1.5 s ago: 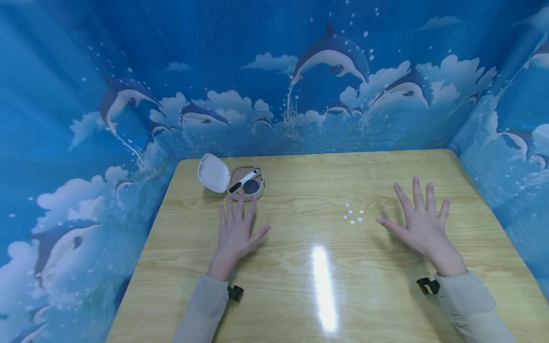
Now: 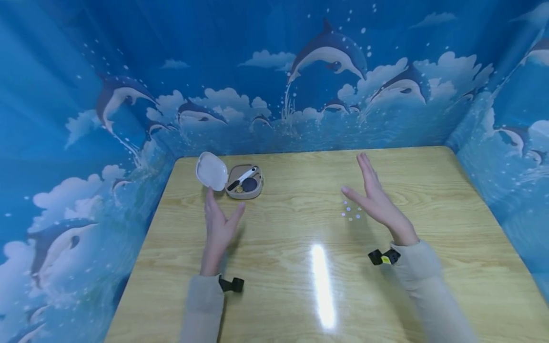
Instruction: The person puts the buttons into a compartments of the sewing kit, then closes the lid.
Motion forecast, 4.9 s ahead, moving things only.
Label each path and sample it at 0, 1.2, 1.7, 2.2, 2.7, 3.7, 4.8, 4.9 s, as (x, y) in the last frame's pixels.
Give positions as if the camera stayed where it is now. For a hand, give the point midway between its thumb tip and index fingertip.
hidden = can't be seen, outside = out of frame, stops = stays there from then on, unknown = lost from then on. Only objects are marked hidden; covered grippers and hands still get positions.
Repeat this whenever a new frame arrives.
sewing kit case with white hinged lid: (238, 179) (238, 179) (238, 179) (239, 179) (239, 178) (242, 177) (257, 182) (258, 182)
left hand: (225, 195) (228, 190) (231, 190) (233, 190) (233, 185) (236, 186) (249, 188) (250, 189)
right hand: (350, 170) (289, 150) (271, 158) (256, 167) (256, 170) (261, 173) (276, 183) (277, 184)

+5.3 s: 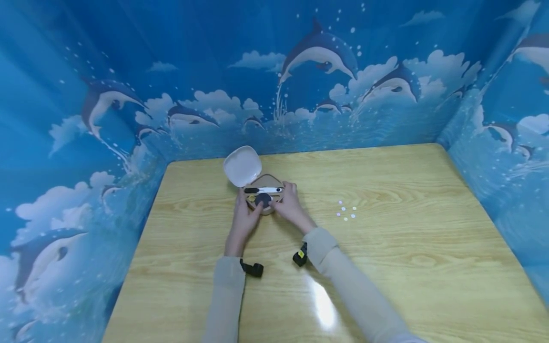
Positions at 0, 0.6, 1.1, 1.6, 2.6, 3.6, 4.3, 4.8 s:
sewing kit case with white hinged lid: (258, 187) (272, 194) (284, 199) (294, 203) (298, 204) stops
left hand: (250, 193) (263, 196) (274, 201) (283, 206) (294, 214) (294, 214) unknown
right hand: (276, 191) (282, 196) (292, 203) (302, 210) (308, 213) (344, 188) (351, 193) (343, 197)

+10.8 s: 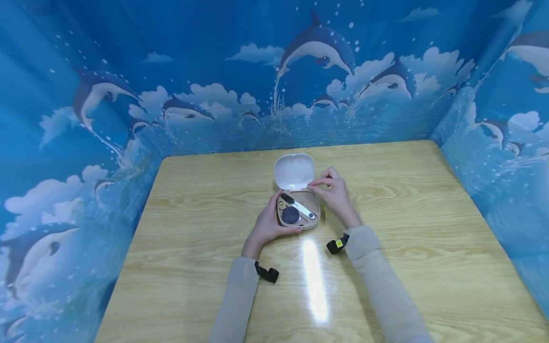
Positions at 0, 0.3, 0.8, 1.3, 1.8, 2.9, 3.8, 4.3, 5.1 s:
small white button: (309, 186) (303, 191) (297, 194) stops
right hand: (308, 186) (302, 191) (297, 195) (296, 195) (298, 193) (328, 186) (340, 200) (338, 203) (338, 204)

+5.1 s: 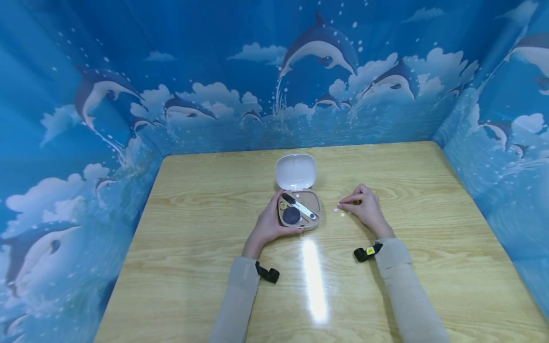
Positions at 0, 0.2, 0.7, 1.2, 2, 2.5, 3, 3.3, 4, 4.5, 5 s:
small white button: (339, 205) (339, 204) (337, 201) (338, 197) (326, 191) (313, 189) (305, 189) (303, 193) stops
right hand: (340, 205) (340, 204) (338, 200) (337, 196) (326, 190) (314, 188) (305, 190) (303, 192) (302, 195) (304, 192) (312, 187)

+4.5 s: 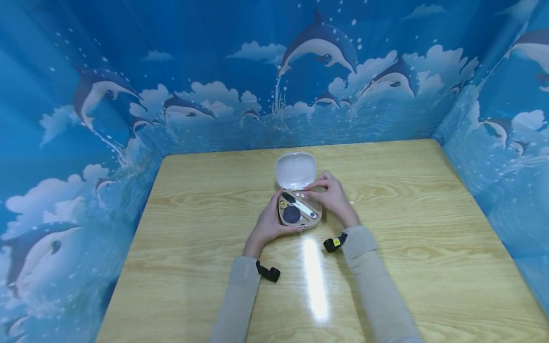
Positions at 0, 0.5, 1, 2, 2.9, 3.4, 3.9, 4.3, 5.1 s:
small white button: (335, 208) (335, 208) (335, 208) (335, 208) (335, 208) (335, 208) (335, 207) (336, 205) (335, 195)
right hand: (304, 191) (312, 186) (325, 186) (336, 199) (335, 208) (335, 209) (335, 208) (337, 205) (335, 194)

